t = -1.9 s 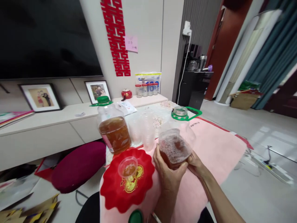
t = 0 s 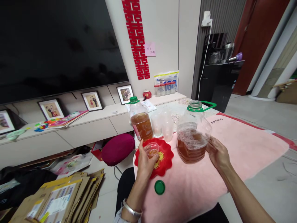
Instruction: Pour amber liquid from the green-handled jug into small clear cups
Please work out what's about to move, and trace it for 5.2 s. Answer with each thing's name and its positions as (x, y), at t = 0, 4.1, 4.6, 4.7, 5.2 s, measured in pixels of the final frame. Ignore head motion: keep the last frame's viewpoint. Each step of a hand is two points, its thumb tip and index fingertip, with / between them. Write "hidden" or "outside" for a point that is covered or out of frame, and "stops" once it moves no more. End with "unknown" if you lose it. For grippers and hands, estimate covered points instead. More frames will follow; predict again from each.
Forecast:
small clear plastic cup: (152, 151) (218, 114) stops
right hand: (211, 139)/(207, 136) (225, 114)/(222, 117) (205, 128)/(203, 132) (206, 129)/(204, 134) (207, 131)/(208, 137)

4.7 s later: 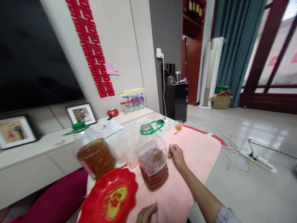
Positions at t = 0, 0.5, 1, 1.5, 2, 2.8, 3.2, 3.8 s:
small clear plastic cup: hidden hidden hidden hidden hidden (113, 145) (111, 184) (108, 189)

